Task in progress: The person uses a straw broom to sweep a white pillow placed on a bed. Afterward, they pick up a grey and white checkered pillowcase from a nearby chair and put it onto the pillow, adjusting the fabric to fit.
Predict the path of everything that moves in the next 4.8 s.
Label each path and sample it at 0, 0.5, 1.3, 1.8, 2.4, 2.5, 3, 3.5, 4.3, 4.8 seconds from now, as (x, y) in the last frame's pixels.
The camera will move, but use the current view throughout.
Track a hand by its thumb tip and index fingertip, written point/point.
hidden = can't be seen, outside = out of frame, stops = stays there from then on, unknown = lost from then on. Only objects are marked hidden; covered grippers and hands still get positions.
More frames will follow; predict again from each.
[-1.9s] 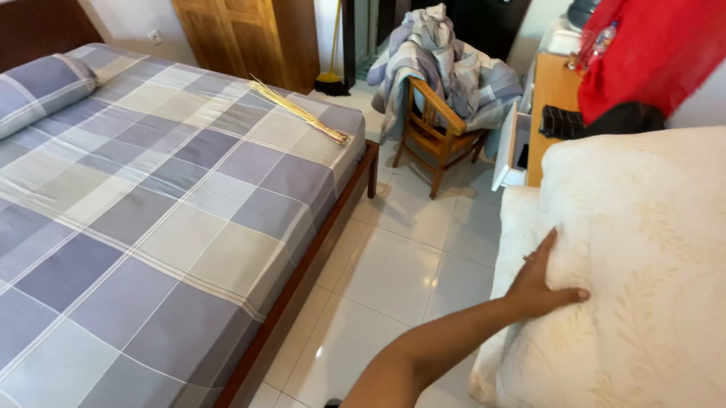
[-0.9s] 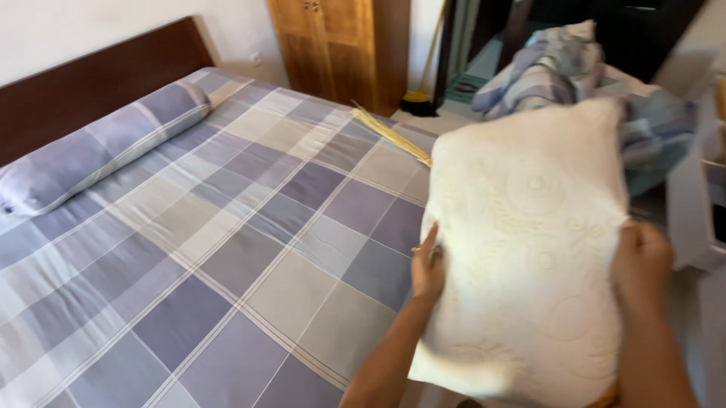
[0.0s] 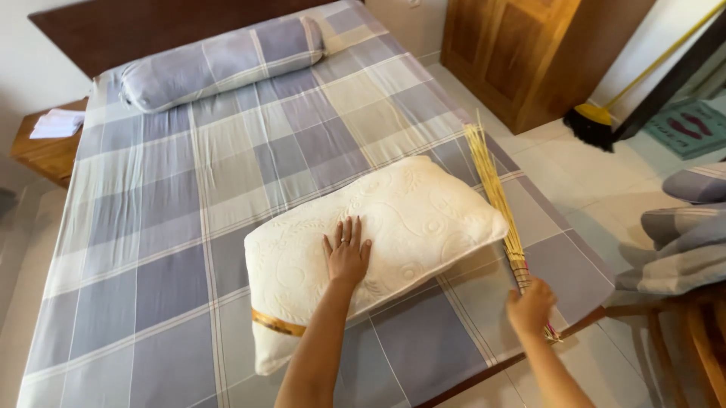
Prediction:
white embossed pillow: (369, 244) (365, 266) (376, 285) (383, 280) (378, 288) (378, 286) (373, 310) (372, 308) (390, 292) (412, 296)
straw hand broom: (507, 227) (538, 185) outside (509, 381) (282, 355) (450, 320) (623, 342) (622, 284) (403, 304) (358, 375)
left hand: (370, 244)/(356, 217) (297, 334)/(266, 314) (282, 388)/(286, 407) (294, 383)/(293, 397) (285, 397)/outside (284, 398)/outside (312, 359)/(276, 335) (326, 348)/(293, 325) (330, 342)/(298, 317) (284, 361)/(273, 352)
right hand: (507, 288)/(525, 277) (543, 286)/(558, 271) outside outside outside (497, 407)/outside outside (528, 387)/(534, 377) (452, 382)/(468, 366) outside

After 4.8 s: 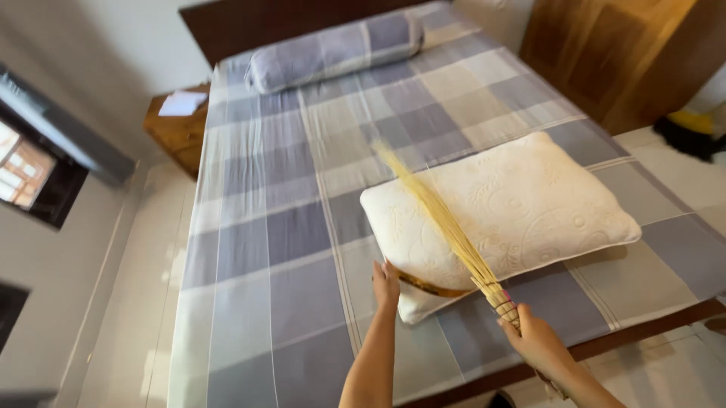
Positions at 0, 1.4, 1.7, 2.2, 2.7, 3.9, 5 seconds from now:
white embossed pillow: (497, 215) (510, 201) (504, 194) (502, 181) (513, 179) (548, 167) (496, 183)
straw hand broom: (463, 249) (563, 148) (536, 126) (517, 136) (545, 124) (614, 183) outside
left hand: (387, 258)/(374, 255) (414, 222)/(385, 217) (405, 233)/(375, 230) (393, 223)/(364, 240) (384, 213)/(377, 229) (471, 244)/(444, 212) (455, 269)/(425, 239)
right hand: (502, 319)/(518, 314) (570, 221)/(576, 221) (553, 190)/(558, 193) (532, 178)/(539, 188) (553, 172)/(558, 179) (627, 245)/(636, 245) (666, 258)/(699, 261)

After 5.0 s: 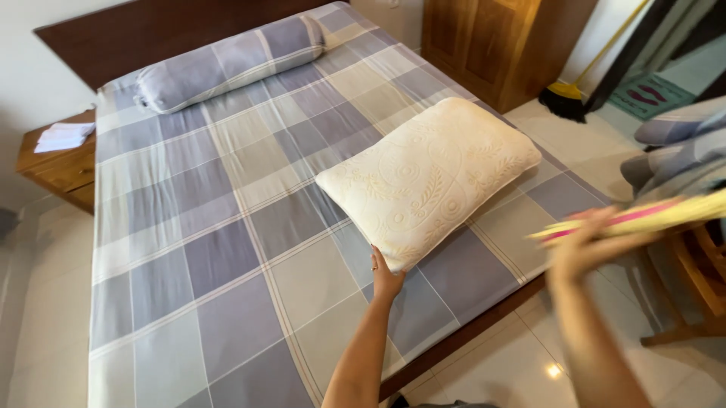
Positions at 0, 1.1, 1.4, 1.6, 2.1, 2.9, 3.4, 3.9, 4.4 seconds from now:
white embossed pillow: (427, 179) (510, 167) (510, 167) (509, 169) (494, 159) (499, 156) (548, 142) (471, 145) (431, 155)
straw hand broom: (669, 213) (700, 118) (479, 195) (644, 99) (600, 108) (531, 205) (721, 158) (660, 104) (561, 89)
left hand: (407, 269)/(371, 245) (412, 288)/(390, 284) (414, 269)/(395, 262) (440, 236)/(415, 224) (465, 263)/(439, 216) (435, 228)/(420, 196) (444, 146)/(432, 134) (399, 177)/(390, 147) (365, 202)/(334, 179)
right hand: (586, 223)/(612, 221) (617, 163)/(644, 150) (534, 248)/(544, 241) (614, 175)/(625, 170) (607, 190)/(616, 192) (552, 255)/(562, 253) (628, 184)/(641, 179) (604, 138)/(624, 130) (520, 166)/(525, 165)

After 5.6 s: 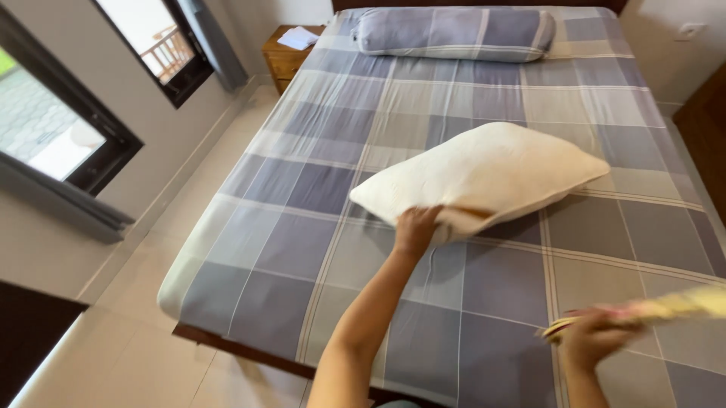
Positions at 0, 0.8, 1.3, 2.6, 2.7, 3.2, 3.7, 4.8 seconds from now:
white embossed pillow: (482, 179) (392, 197) (386, 199) (362, 187) (362, 188) (365, 188) (364, 203) (446, 185)
straw hand broom: (675, 306) (432, 214) (414, 220) (350, 179) (369, 145) (325, 170) (479, 202) outside
left hand: (440, 220)/(440, 206) (315, 199)/(318, 192) (318, 211)/(306, 209) (336, 252)/(291, 251) (339, 253)/(293, 253) (342, 255)/(296, 256) (338, 267)/(292, 280) (518, 248)/(490, 189)
right hand: (586, 300)/(609, 298) (467, 289)/(476, 286) (445, 268)/(453, 261) (400, 245)/(415, 238) (396, 237)/(413, 224) (380, 250)/(392, 237) (484, 248)/(498, 255) outside

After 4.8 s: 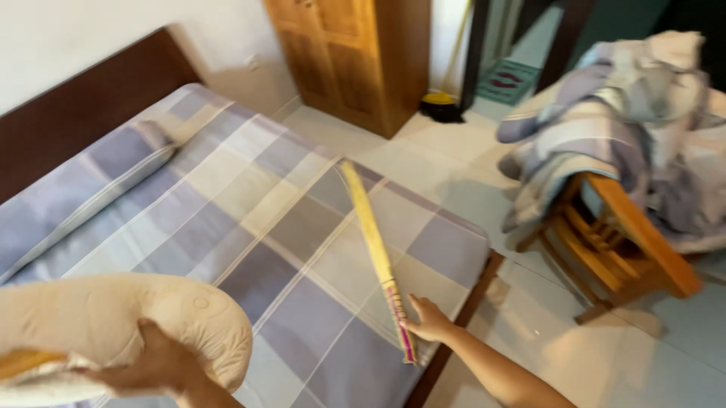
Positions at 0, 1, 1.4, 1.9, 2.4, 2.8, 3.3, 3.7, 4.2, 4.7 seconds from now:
white embossed pillow: (113, 329) (342, 255) stops
grey and white checkered pillowcase: (658, 74) (658, 74) (658, 74) (658, 74) (648, 50) (618, 89) (713, 37) (655, 64) (620, 41) (615, 54)
left hand: (216, 302)/(139, 298) (447, 255)/(439, 232) (526, 193)/(523, 177) (542, 155)/(544, 147) (570, 104)/(566, 92) (575, 94)/(573, 79) (643, 66)/(626, 40) (624, 48)/(628, 26) (594, 22)/(595, 17) (568, 66)/(573, 50)
right hand: (402, 322)/(412, 295) (532, 297)/(526, 296) (592, 238)/(585, 239) (613, 171)/(609, 168) (604, 74)/(628, 47) (618, 90)/(615, 94) outside (703, 63)/(672, 64) (637, 65)/(638, 53) (645, 5)/(635, 9)

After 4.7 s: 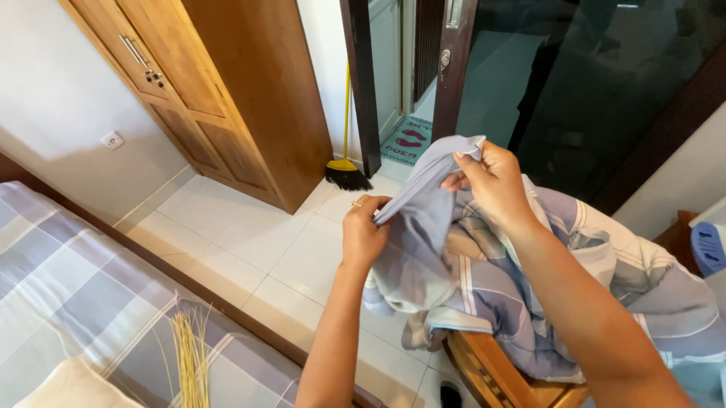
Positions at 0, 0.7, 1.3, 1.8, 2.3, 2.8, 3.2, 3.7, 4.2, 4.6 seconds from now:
grey and white checkered pillowcase: (422, 227) (435, 251) (491, 316) (416, 393) outside outside outside outside outside outside
left hand: (390, 214)/(390, 197) (341, 256)/(339, 242) (279, 366)/(293, 338) outside/(226, 384) outside outside outside outside outside outside/(202, 405)
right hand: (458, 153)/(450, 154) (608, 131)/(590, 135) (695, 150)/(686, 140) (515, 232)/(516, 223) outside outside outside outside/(403, 400) (458, 378)/(458, 370) outside

